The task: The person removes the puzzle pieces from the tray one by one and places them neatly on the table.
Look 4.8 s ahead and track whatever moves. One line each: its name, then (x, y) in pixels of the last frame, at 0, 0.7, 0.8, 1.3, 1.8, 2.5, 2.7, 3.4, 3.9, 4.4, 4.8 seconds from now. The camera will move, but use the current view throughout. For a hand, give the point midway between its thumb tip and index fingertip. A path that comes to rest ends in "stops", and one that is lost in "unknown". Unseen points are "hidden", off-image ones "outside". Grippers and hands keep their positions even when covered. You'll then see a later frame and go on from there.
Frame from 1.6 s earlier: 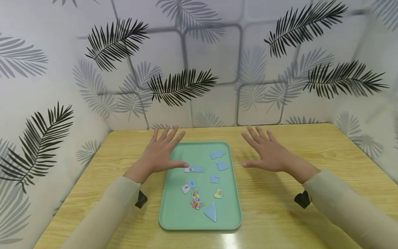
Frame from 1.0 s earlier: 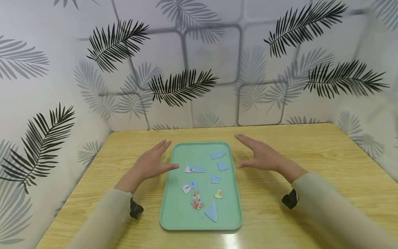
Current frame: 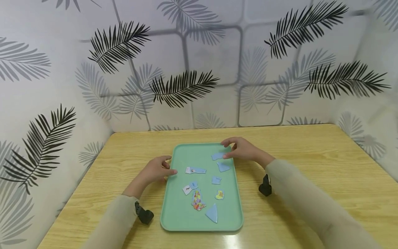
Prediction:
long light blue puzzle piece: (218, 156) (218, 156) (218, 156) (219, 157) (219, 157) (221, 154) (223, 152) (233, 140) (240, 134) (247, 130) (247, 132)
right hand: (221, 148) (219, 152) (219, 153) (219, 154) (219, 154) (221, 153) (223, 151) (232, 139) (238, 134) (244, 131) (245, 132)

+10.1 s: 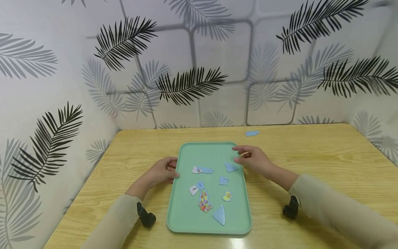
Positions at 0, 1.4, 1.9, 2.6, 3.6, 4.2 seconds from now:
small triangular blue puzzle piece: (231, 167) (231, 167) (230, 166) (230, 166) (236, 156) (246, 146)
right hand: (233, 152) (227, 164) (226, 164) (227, 163) (232, 154) (241, 144)

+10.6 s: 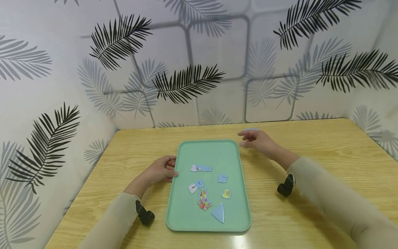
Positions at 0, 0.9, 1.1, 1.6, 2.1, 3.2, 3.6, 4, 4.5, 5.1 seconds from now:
long white and blue puzzle piece: (201, 169) (201, 169) (201, 169) (201, 169) (201, 169) (201, 169) (201, 170) (201, 168) (206, 165) (215, 159)
right hand: (238, 138) (217, 148) (213, 151) (206, 159) (203, 163) (202, 166) (202, 166) (202, 165) (207, 162) (216, 156)

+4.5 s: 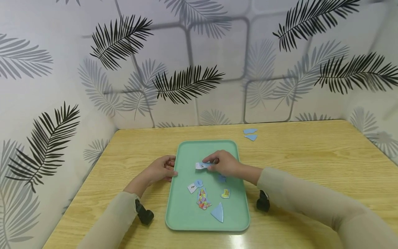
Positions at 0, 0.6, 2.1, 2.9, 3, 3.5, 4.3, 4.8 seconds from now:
long white and blue puzzle piece: (205, 165) (214, 159) (250, 144) (254, 141) (254, 142) stops
right hand: (206, 162) (215, 156) (248, 142) (252, 140) stops

